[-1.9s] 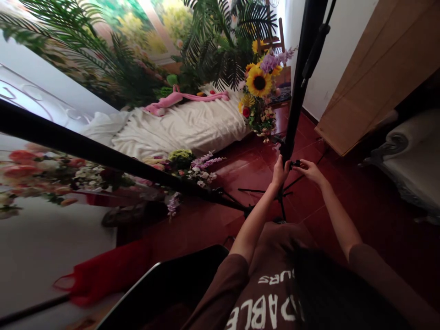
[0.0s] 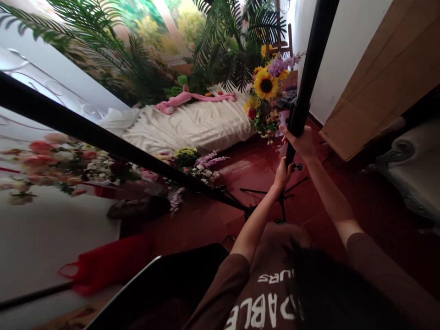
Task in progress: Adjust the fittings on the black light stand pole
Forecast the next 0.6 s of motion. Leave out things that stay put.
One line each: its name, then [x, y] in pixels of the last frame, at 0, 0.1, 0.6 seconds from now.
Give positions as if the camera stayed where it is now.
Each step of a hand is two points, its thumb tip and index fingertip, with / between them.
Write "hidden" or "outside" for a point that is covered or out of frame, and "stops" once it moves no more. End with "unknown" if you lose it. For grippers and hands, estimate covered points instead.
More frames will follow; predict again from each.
right hand: [281, 125]/[282, 131] [283, 131]/[284, 132] [298, 169]/[298, 163]

